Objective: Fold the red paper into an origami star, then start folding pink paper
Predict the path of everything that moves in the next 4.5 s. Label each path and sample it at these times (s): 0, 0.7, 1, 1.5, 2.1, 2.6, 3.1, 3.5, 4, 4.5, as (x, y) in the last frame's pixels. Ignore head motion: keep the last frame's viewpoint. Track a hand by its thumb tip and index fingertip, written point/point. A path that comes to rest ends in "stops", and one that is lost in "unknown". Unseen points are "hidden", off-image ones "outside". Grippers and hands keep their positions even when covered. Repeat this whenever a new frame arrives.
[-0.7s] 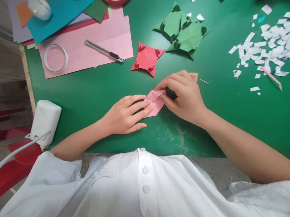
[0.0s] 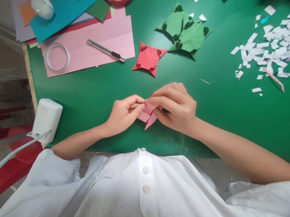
left hand: (146, 105)/(146, 107) (148, 105)/(149, 108) (150, 103)/(149, 108) (146, 105)/(146, 110) (150, 108)/(151, 104) (149, 105)/(150, 107) (145, 103)/(148, 106) (149, 104)/(151, 102) (146, 103)/(148, 105) (147, 104)/(148, 103)
right hand: (153, 100)/(149, 104) (151, 103)/(151, 107) (153, 102)/(149, 104) (150, 105)/(153, 109) (152, 100)/(153, 107) (152, 100)/(153, 106) (150, 103)/(150, 105) (151, 102)/(146, 101) (151, 111)/(150, 99) (153, 100)/(156, 108)

